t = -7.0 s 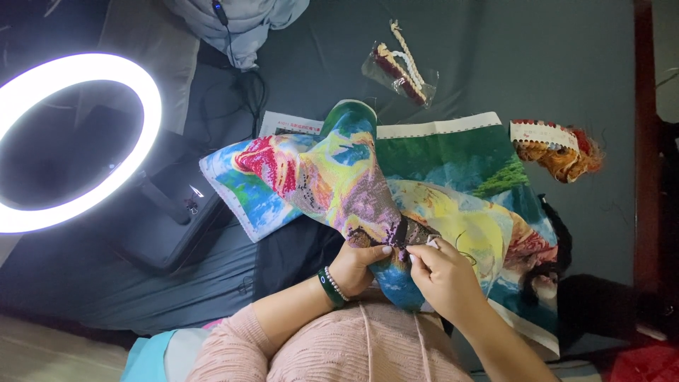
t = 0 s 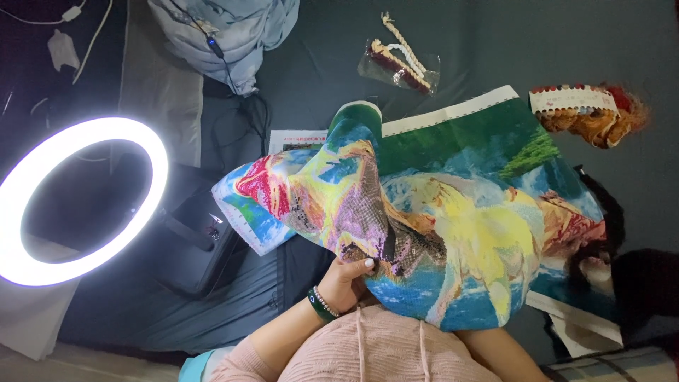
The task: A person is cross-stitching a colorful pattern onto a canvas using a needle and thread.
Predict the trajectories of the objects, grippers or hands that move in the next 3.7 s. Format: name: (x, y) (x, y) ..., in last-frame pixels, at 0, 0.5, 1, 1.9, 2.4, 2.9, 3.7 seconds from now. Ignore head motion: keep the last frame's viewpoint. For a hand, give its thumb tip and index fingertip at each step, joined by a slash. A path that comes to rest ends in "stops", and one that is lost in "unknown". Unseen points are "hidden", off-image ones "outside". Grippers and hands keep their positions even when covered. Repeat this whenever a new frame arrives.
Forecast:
colorful cross-stitch canvas: (408, 212) (409, 210) (409, 210) (404, 191) (409, 195) (403, 195) (409, 198)
left hand: (373, 260)/(367, 261) (370, 264)/(369, 253) (331, 284)/(318, 246) (339, 256)/(316, 221) (390, 208)/(373, 187) (314, 255)/(320, 235) (363, 243)/(371, 234)

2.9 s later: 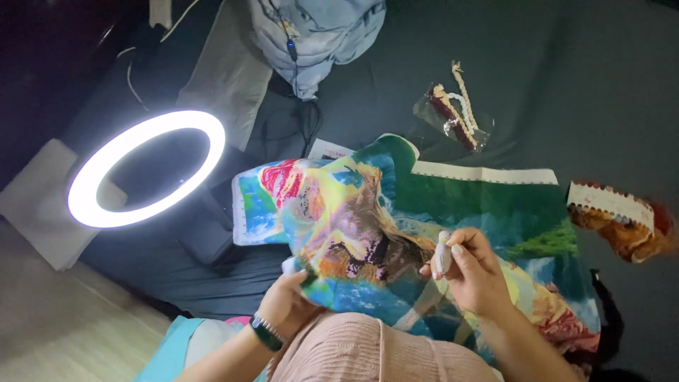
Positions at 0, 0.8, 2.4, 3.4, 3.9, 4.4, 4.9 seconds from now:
colorful cross-stitch canvas: (408, 239) (415, 243) (425, 238) (406, 240) stops
needle with dark thread: (437, 255) hidden hidden (432, 282) (472, 307) (486, 312) (486, 312)
left hand: (313, 270)/(324, 253) (358, 270)/(368, 264) (403, 258)/(405, 244) (244, 228)/(244, 230) (250, 220)/(251, 222) (247, 218)/(248, 218) (245, 216)/(246, 222)
right hand: (455, 248)/(450, 246) (402, 302)/(394, 303) (573, 334)/(556, 335) (446, 291)/(442, 282) (482, 323)/(483, 312) (508, 323)/(519, 298) (510, 325)/(521, 297)

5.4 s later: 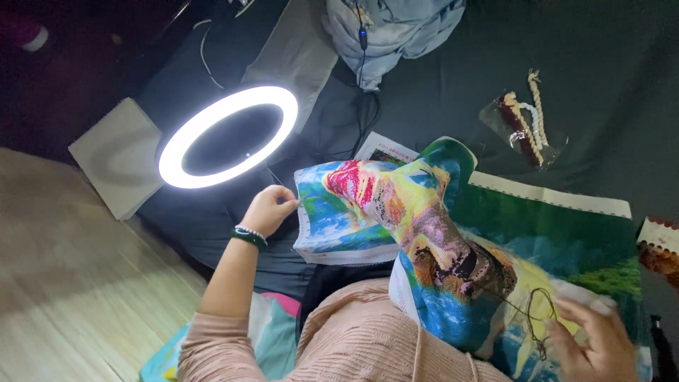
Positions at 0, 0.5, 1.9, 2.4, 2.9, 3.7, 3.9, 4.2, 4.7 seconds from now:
colorful cross-stitch canvas: (458, 250) (458, 250) (472, 250) (470, 250) (468, 249) (468, 251) (462, 250) stops
small metal scissors: (277, 183) (435, 269) (538, 346) (465, 294) (460, 285) (461, 291) (493, 309) (478, 277) hidden
left hand: (297, 202)/(293, 206) (432, 257)/(432, 255) (476, 275)/(467, 279) (463, 267)/(462, 271) (465, 268)/(464, 270) (460, 262)/(460, 266) (405, 227)/(395, 236) (412, 262)/(425, 225) (399, 247)/(404, 245)
right hand: (545, 320)/(558, 296) (452, 262)/(445, 246) (549, 343)/(542, 338) (473, 302)/(469, 296) (470, 294)/(467, 286) (474, 292)/(472, 300) (503, 303)/(497, 295) (495, 275)/(488, 265) (431, 239)/(434, 227)

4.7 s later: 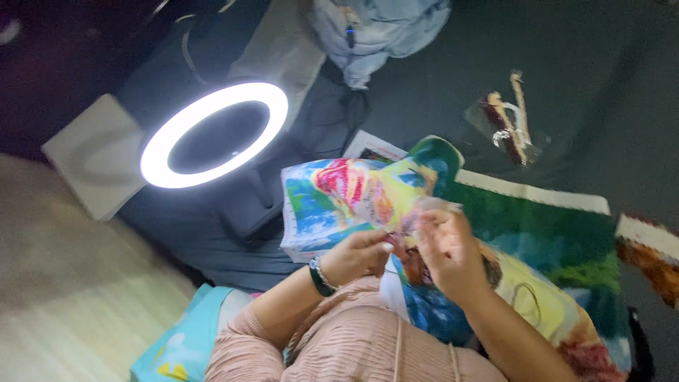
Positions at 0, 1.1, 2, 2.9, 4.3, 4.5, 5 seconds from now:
needle with dark thread: (551, 327) (551, 327) (551, 327) (516, 324) hidden (549, 311) (469, 271)
left hand: (388, 243)/(393, 241) (287, 204)/(276, 210) (435, 253)/(441, 250) (431, 250)/(434, 259) (432, 267)/(429, 254) (431, 273)/(436, 250) (434, 271)/(421, 271)
right hand: (419, 235)/(422, 223) (578, 299)/(578, 291) (453, 346)/(438, 325) (497, 337)/(501, 333) outside (559, 330)/(556, 328) (459, 294)/(456, 283)

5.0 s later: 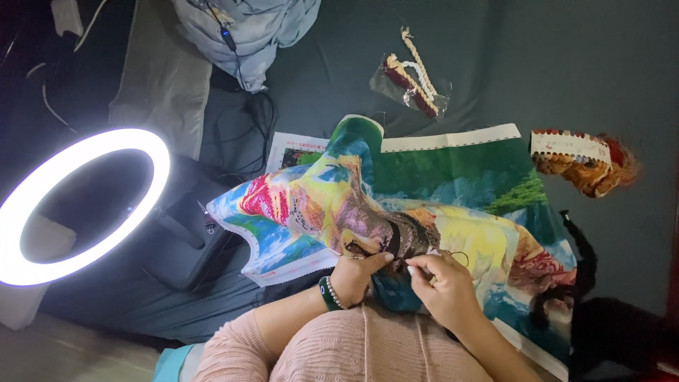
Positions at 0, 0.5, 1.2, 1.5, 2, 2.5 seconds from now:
left hand: (387, 256)/(375, 261) (385, 262)/(380, 256) (391, 250)/(393, 231) (392, 252)/(393, 239) (390, 258)/(388, 237) (402, 260)/(390, 232)
right hand: (414, 271)/(408, 262) (412, 272)/(406, 263) (410, 262)/(406, 260) stops

